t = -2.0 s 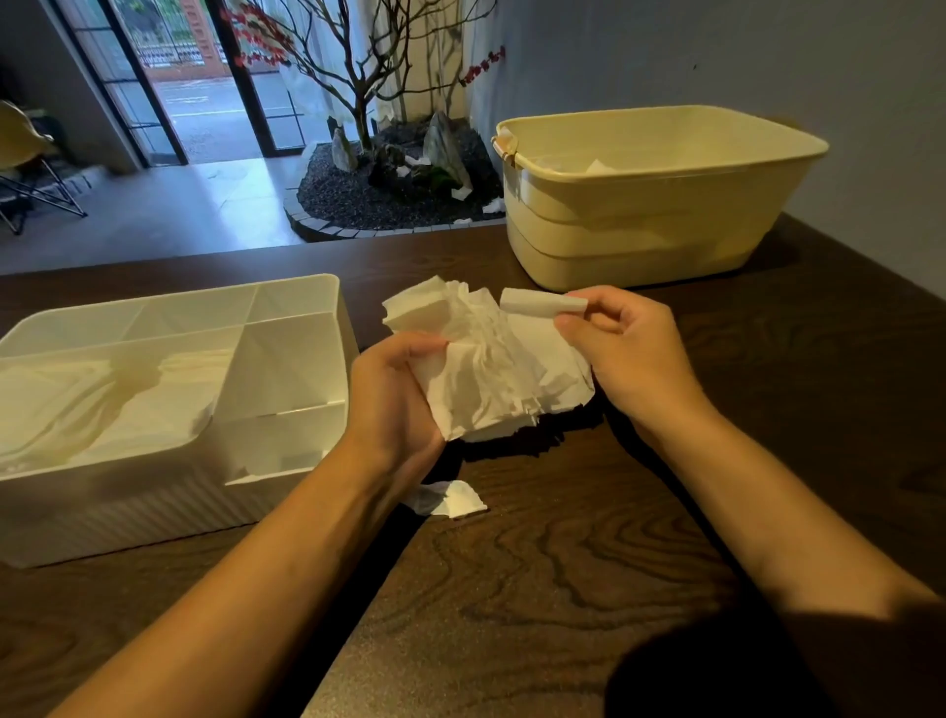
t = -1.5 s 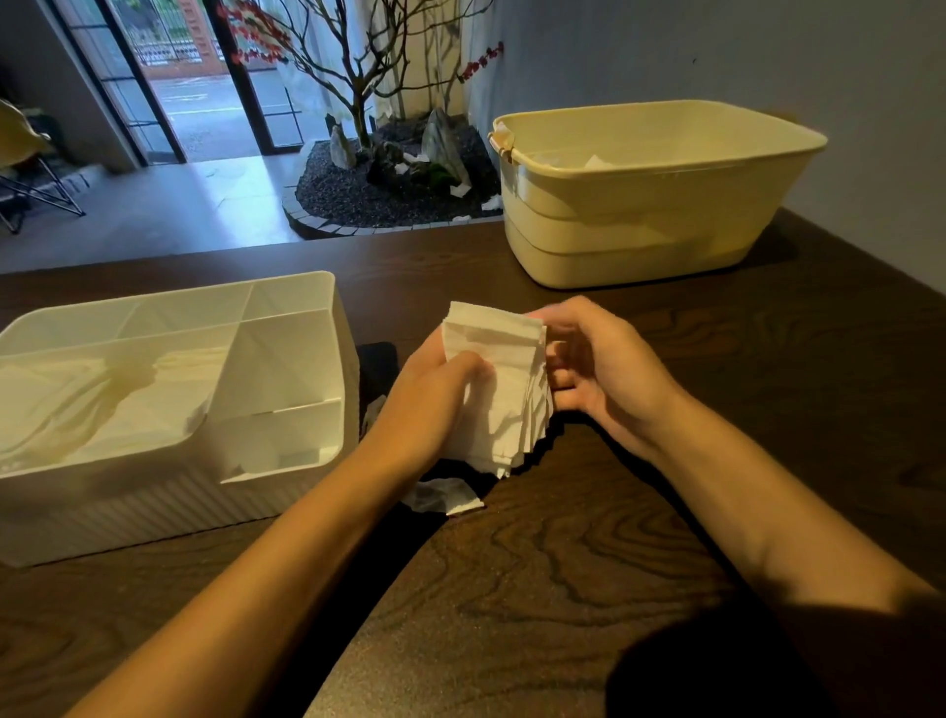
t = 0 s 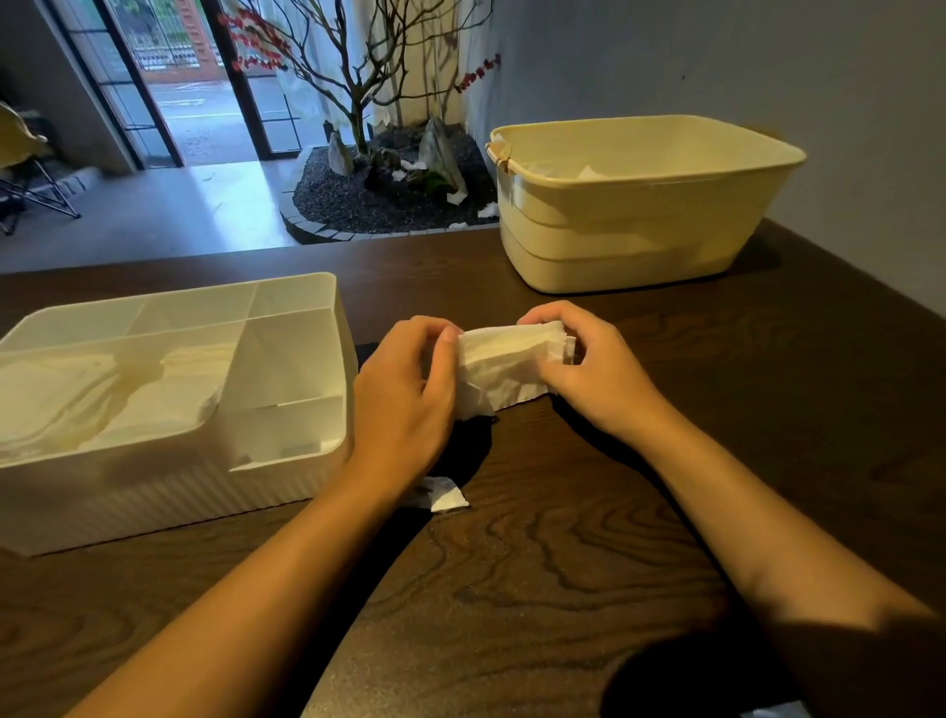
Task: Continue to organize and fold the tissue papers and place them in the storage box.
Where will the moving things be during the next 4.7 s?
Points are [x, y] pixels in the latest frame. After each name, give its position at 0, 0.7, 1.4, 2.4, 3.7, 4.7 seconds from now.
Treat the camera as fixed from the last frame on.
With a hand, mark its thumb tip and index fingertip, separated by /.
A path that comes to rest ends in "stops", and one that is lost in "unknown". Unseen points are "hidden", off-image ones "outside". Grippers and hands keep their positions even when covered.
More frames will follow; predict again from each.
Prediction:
stack of white tissues: [506, 366] [518, 377] [532, 360] [495, 360] [186, 363] [198, 393]
left hand: [446, 328]/[459, 333] [472, 360]/[484, 366] [525, 396]/[532, 371] [480, 376]/[469, 336] [131, 381]/[147, 373] [165, 411]/[215, 377]
right hand: [542, 367]/[518, 331] [533, 376]/[525, 343] [538, 332]/[528, 302] [515, 380]/[503, 334] [212, 313]/[170, 257] [196, 400]/[224, 379]

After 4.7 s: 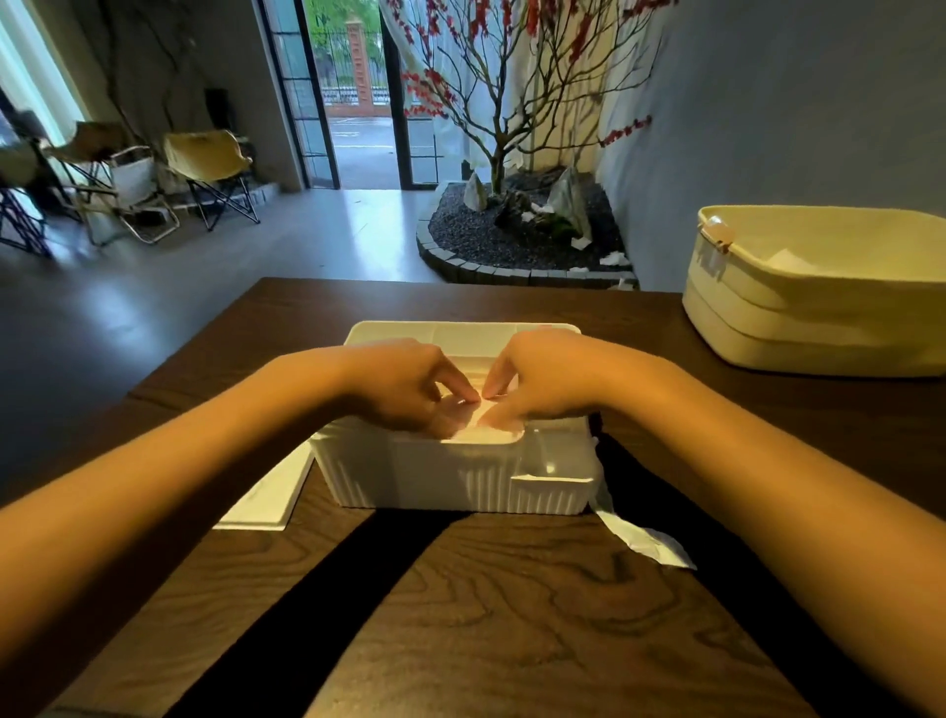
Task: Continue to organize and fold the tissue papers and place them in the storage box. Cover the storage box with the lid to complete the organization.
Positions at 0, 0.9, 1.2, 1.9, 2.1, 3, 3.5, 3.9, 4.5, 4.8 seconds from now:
torn white paper scrap: [639, 536] [639, 488] [777, 345] hidden hidden hidden hidden hidden hidden hidden
white slotted lid: [272, 494] [272, 494] [272, 494] [272, 494] [272, 494] [272, 494] [272, 494] [215, 477] [185, 400] [276, 295]
left hand: [465, 423]/[486, 401] [655, 478]/[641, 455] [730, 338]/[726, 337] [747, 235]/[759, 239] [606, 238]/[605, 243] [399, 428]/[420, 429] [270, 373]/[277, 366] [238, 456]/[210, 465] [200, 393]/[202, 351] [266, 307]/[262, 294]
right hand: [486, 419]/[491, 403] [636, 481]/[627, 478] [768, 307]/[757, 316] [772, 233]/[768, 218] [644, 261]/[629, 264] [454, 434]/[440, 429] [288, 358]/[265, 352] [242, 426]/[268, 389] [249, 371]/[290, 339] [386, 248]/[382, 236]

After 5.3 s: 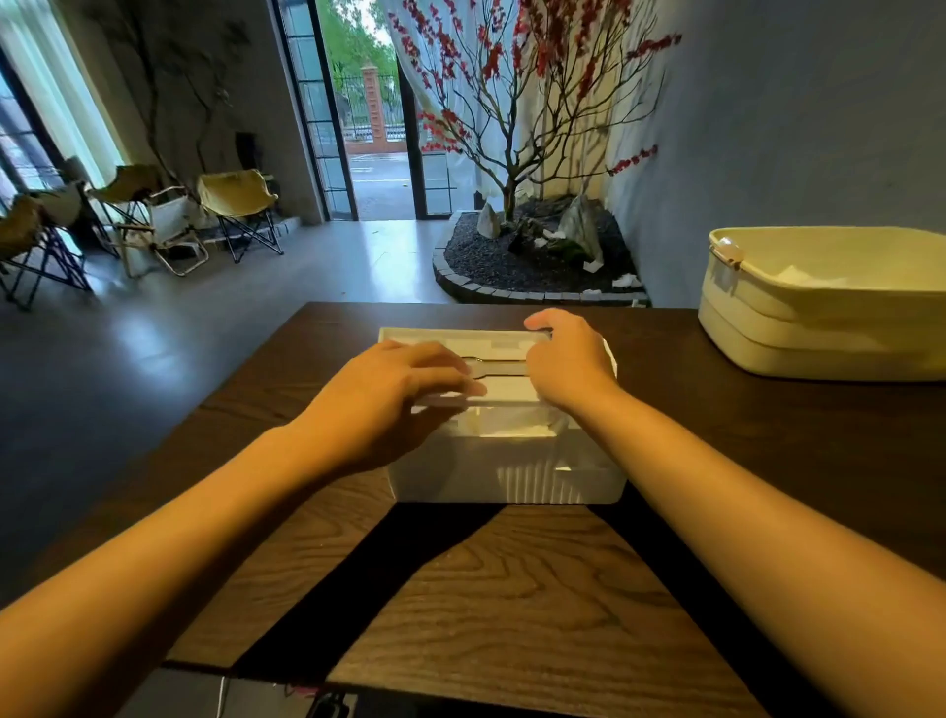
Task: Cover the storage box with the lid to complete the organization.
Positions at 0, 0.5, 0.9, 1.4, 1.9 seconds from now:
white slotted lid: [491, 373] [492, 396] [487, 400] [581, 418] [647, 424]
white compartment storage box: [503, 429] [503, 429] [503, 429] [602, 448] [667, 452]
left hand: [466, 404]/[480, 389] [466, 428]/[491, 410] [468, 409]/[472, 365] [572, 384]/[555, 350] [623, 383]/[591, 359]
right hand: [544, 349]/[524, 319] [541, 372]/[527, 352] [530, 378]/[514, 376] [632, 377]/[627, 390] [710, 379]/[703, 364]

